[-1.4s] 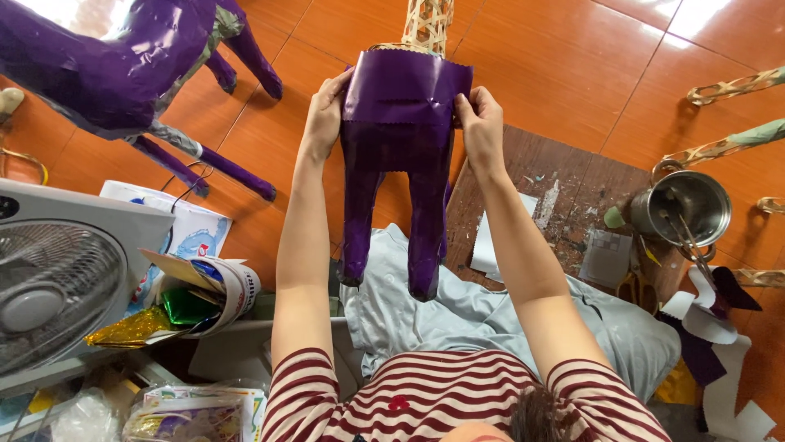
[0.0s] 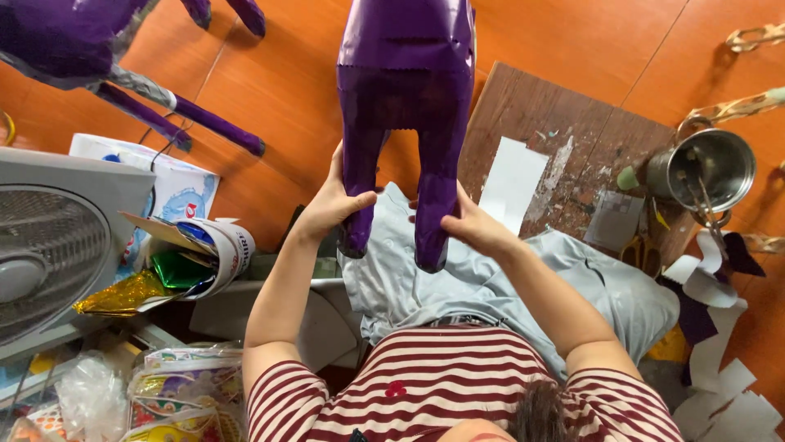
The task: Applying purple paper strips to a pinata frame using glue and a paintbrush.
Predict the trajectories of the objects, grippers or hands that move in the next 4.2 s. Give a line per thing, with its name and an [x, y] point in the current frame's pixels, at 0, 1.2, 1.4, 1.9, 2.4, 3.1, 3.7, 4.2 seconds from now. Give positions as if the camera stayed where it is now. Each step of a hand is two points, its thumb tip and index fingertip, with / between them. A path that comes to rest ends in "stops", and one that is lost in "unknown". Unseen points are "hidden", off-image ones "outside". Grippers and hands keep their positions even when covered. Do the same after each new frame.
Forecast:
bamboo animal pinata frame with green and purple paper: [407, 68] [395, 123] [385, 138] [328, 143] stops
long purple paper strip with white back: [500, 182] [500, 182] [500, 182] [490, 197] [475, 203] [459, 212] [457, 209] [459, 219]
thin wooden glue brush: [699, 196] [699, 196] [699, 196] [692, 210] [687, 220] [501, 208] [450, 238] [471, 256]
left hand: [378, 197]/[352, 133] [384, 148]/[378, 135] [376, 180]/[373, 172] [472, 234]/[461, 226] [455, 240]/[450, 236] [451, 243]/[454, 241] [448, 245]/[458, 248] [447, 245]/[457, 248]
right hand: [436, 219]/[428, 176] [417, 201]/[425, 158] [461, 222]/[463, 204] [477, 246]/[476, 236] [669, 251]/[674, 243] [531, 252]/[529, 239] [493, 291]/[486, 280] [503, 317]/[495, 298]

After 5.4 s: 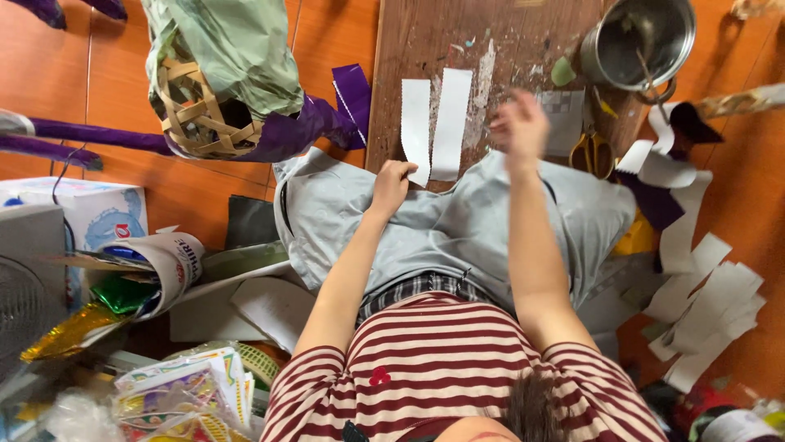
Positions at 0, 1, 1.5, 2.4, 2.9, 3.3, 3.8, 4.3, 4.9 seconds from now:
long purple paper strip with white back: [416, 129] [244, 188] [208, 140] [241, 140] [238, 123] stops
long purple paper strip with white back: [450, 124] [450, 124] [450, 124] [450, 124] [445, 113] [446, 120] [402, 121] [413, 124] [418, 131]
thin wooden glue brush: [505, 110] hidden hidden hidden [634, 84] [634, 84] [649, 54] [626, 54] [407, 98]
left hand: [403, 177]/[414, 168] [177, 192]/[190, 185] [144, 88]/[163, 93] [185, 96]/[198, 76] [360, 177]/[367, 176] [416, 142]/[423, 143] [404, 152]/[408, 145] [410, 158]/[419, 148] [410, 165]/[416, 165]
right hand: [503, 105]/[510, 87] [342, 144]/[336, 142] [282, 110]/[290, 106] [310, 94]/[312, 51] [436, 159]/[437, 148] [432, 171]/[439, 153] [679, 64]/[678, 64] [648, 97]/[643, 88] [440, 120]/[437, 119]

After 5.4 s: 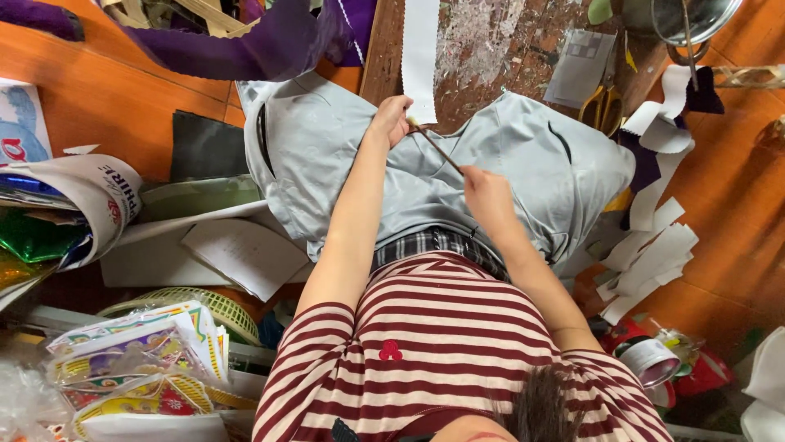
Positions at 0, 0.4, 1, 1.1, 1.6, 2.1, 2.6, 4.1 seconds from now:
long purple paper strip with white back: [420, 56] [413, 49] [405, 32] [411, 34] [430, 24] [381, 76] [115, 32] outside
thin wooden glue brush: [438, 149] [458, 79] [440, 4] [424, 1] outside [674, 16] stops
left hand: [411, 98]/[417, 98] [405, 93]/[418, 96] [393, 108]/[399, 77] [397, 108]/[413, 91] [409, 63]/[420, 51] [316, 101]/[312, 93] outside/[11, 31] outside
right hand: [467, 175]/[461, 168] [487, 128]/[475, 108] [456, 47]/[444, 26] [442, 39]/[432, 25] [673, 8]/outside [447, 68]/[439, 47] [290, 1]/outside outside

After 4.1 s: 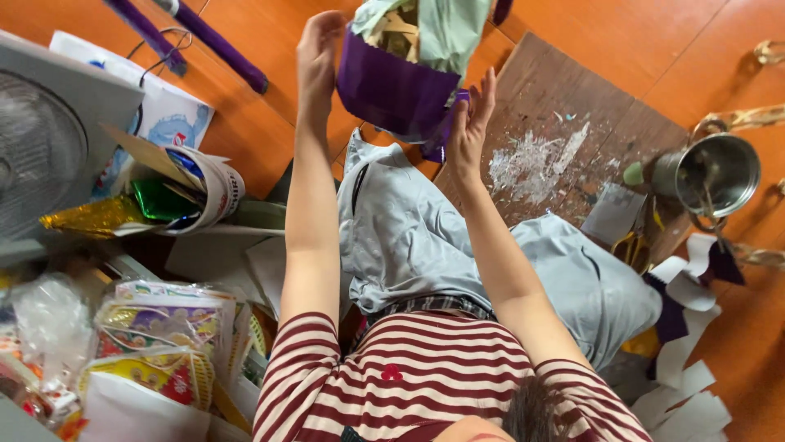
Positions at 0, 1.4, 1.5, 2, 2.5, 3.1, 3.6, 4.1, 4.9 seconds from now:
short purple paper strip with white back: hidden hidden hidden hidden hidden hidden hidden [463, 113] [474, 100]
folded purple paper strip with serrated end: [442, 128] [442, 128] [442, 128] [442, 128] [456, 123] [457, 125] [459, 122] [461, 113] [477, 110]
left hand: [336, 26]/[346, 15] [478, 216]/[483, 216] [480, 214]/[484, 213] [468, 160]/[469, 148] [461, 140]/[459, 131] [456, 127]/[456, 122] [450, 115]/[447, 111] [464, 120]/[452, 105] [470, 92]/[459, 77]
right hand: [462, 97]/[490, 70] [615, 266]/[632, 257] [645, 284]/[654, 280] [697, 310]/[691, 289] [697, 312]/[682, 288] [688, 313]/[676, 290] [689, 275]/[672, 252] [704, 275]/[685, 251] [687, 295]/[673, 275]

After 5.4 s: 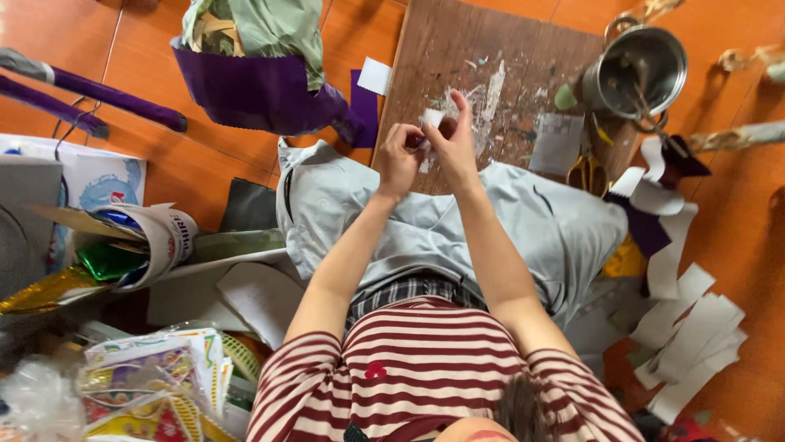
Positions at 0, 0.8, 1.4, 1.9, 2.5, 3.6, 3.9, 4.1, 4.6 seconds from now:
gold-handled scissors: [587, 166] [587, 166] [587, 166] [580, 160] [572, 154] [464, 179] [462, 178] [462, 178] [545, 118]
short purple paper strip with white back: [432, 123] [507, 177] [451, 189] [416, 168] [425, 142] [423, 152] [424, 151] [430, 160] [407, 174]
left hand: [425, 143]/[420, 135] [355, 51]/[344, 55] [453, 186]/[457, 182] [429, 159]/[434, 147] [436, 146]/[438, 127] [401, 157]/[409, 139] [399, 160]/[406, 145] [407, 164]/[416, 150] [401, 152]/[404, 148]
right hand: [429, 127]/[455, 92] [532, 185]/[559, 156] [484, 158]/[504, 124] [616, 80]/[590, 107] [571, 157]/[597, 133] [445, 200]/[449, 168] [442, 197]/[449, 173] [442, 195]/[448, 167] [541, 122]/[551, 106]

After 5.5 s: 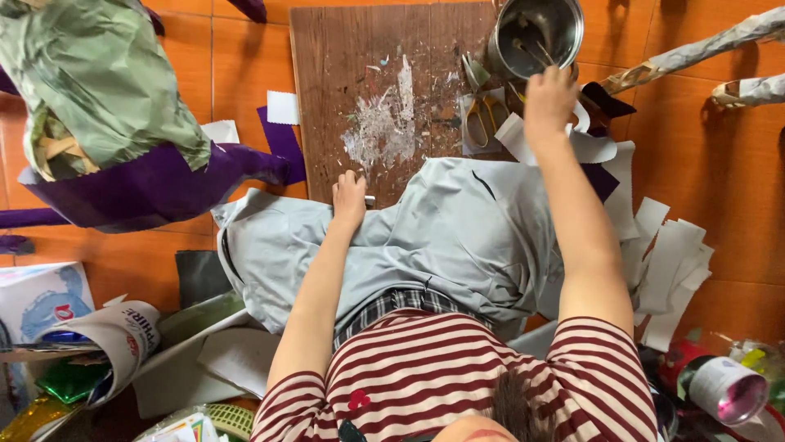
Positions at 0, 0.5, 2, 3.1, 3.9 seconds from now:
thin wooden glue brush: [536, 58] [530, 53] [317, 205] [302, 193] [331, 208]
small white-backed purple paper patch: [368, 199] [352, 187] [269, 163] [298, 163] [294, 165]
left hand: [362, 190]/[363, 185] [358, 189]/[350, 178] [268, 176]/[259, 147] [292, 175]/[282, 143] [289, 176]/[282, 145]
right hand: [538, 85]/[540, 87] [558, 67]/[558, 65] [383, 214]/[371, 201] [376, 206]/[362, 192] [392, 220]/[383, 205]

